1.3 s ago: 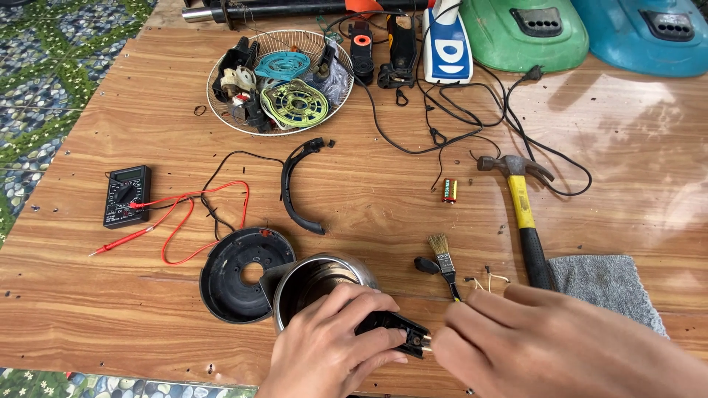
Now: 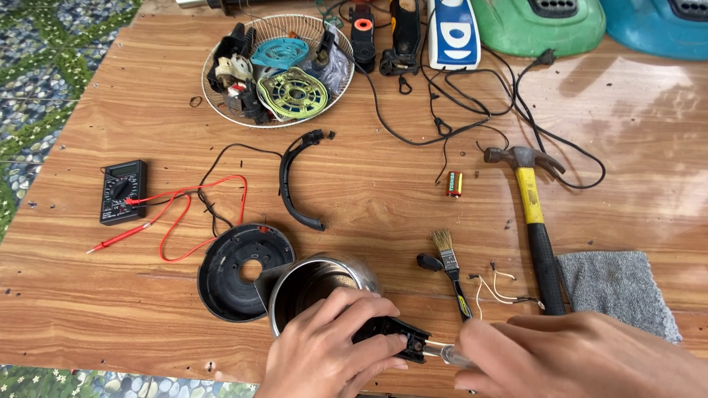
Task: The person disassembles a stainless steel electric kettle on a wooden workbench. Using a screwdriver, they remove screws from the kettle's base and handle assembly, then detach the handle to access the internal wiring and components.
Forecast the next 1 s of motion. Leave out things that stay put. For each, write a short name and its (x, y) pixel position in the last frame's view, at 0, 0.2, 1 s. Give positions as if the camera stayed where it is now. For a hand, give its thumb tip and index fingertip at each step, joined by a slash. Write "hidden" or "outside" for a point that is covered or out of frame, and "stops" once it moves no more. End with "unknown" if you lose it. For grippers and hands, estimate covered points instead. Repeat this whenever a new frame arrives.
right hand: (463, 388)/(509, 369) (460, 366)/(508, 363) (501, 388)/(462, 380)

